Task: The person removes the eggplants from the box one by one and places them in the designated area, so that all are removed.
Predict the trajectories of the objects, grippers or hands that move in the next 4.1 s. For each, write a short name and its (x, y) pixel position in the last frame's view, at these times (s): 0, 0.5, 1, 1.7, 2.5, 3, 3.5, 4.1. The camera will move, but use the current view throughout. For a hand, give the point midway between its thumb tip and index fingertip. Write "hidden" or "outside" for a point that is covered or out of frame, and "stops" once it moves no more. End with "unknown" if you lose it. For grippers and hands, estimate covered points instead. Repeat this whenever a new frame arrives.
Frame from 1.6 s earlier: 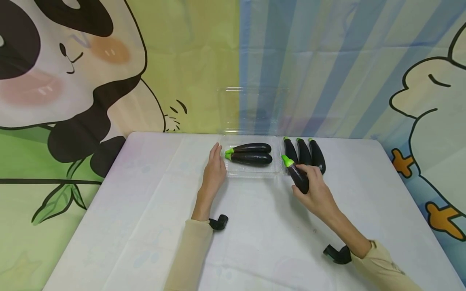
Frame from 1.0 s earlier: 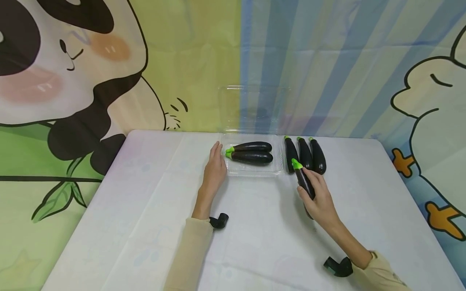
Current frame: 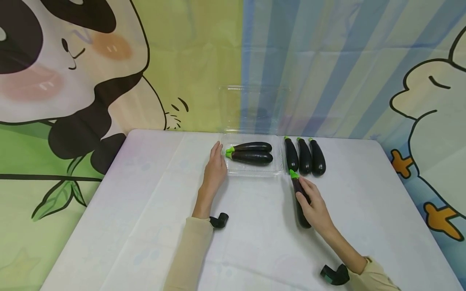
right hand: (298, 186) (295, 189) (293, 190) (294, 188) (290, 192) (289, 193) (293, 181) (284, 179)

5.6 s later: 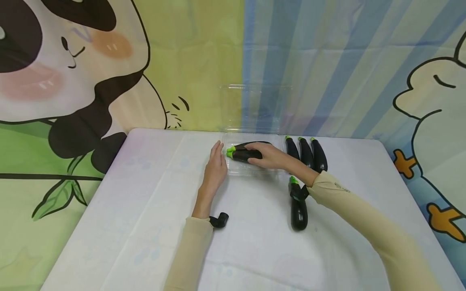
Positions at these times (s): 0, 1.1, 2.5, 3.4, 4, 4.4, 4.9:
dark eggplant with green stem: (249, 155) (247, 156) (270, 156) (307, 177) (312, 185) (316, 183) (318, 185)
right hand: (245, 153) (238, 158) (266, 155) (303, 177) (309, 184) (312, 184) (315, 186)

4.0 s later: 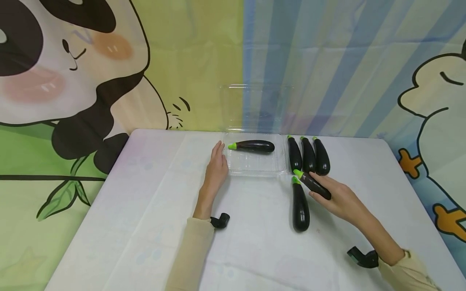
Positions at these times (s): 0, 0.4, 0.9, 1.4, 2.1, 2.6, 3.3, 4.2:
dark eggplant with green stem: (314, 185) (318, 184) (320, 186) (321, 188) (324, 196) (325, 199) (326, 204) (324, 207)
right hand: (311, 184) (314, 184) (317, 186) (317, 188) (321, 184) (322, 188) (326, 191) (324, 195)

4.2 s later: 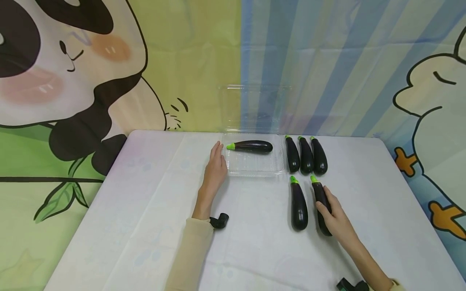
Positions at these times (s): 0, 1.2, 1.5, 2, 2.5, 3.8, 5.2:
dark eggplant with green stem: (322, 205) (318, 206) (316, 206) (315, 207) (314, 206) (310, 212) (310, 212)
right hand: (322, 194) (316, 194) (314, 194) (314, 194) (312, 194) (297, 180) (244, 146)

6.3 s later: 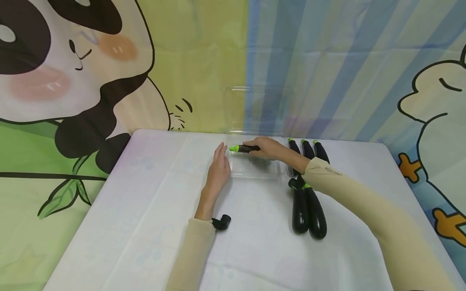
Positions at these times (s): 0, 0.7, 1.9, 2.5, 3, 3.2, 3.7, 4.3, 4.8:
dark eggplant with green stem: (251, 149) (261, 153) (291, 187) (309, 183) (322, 187) (328, 191) (335, 199) (334, 207) (331, 207)
right hand: (244, 149) (254, 152) (288, 183) (309, 182) (321, 184) (324, 188) (335, 192) (336, 199) (332, 199)

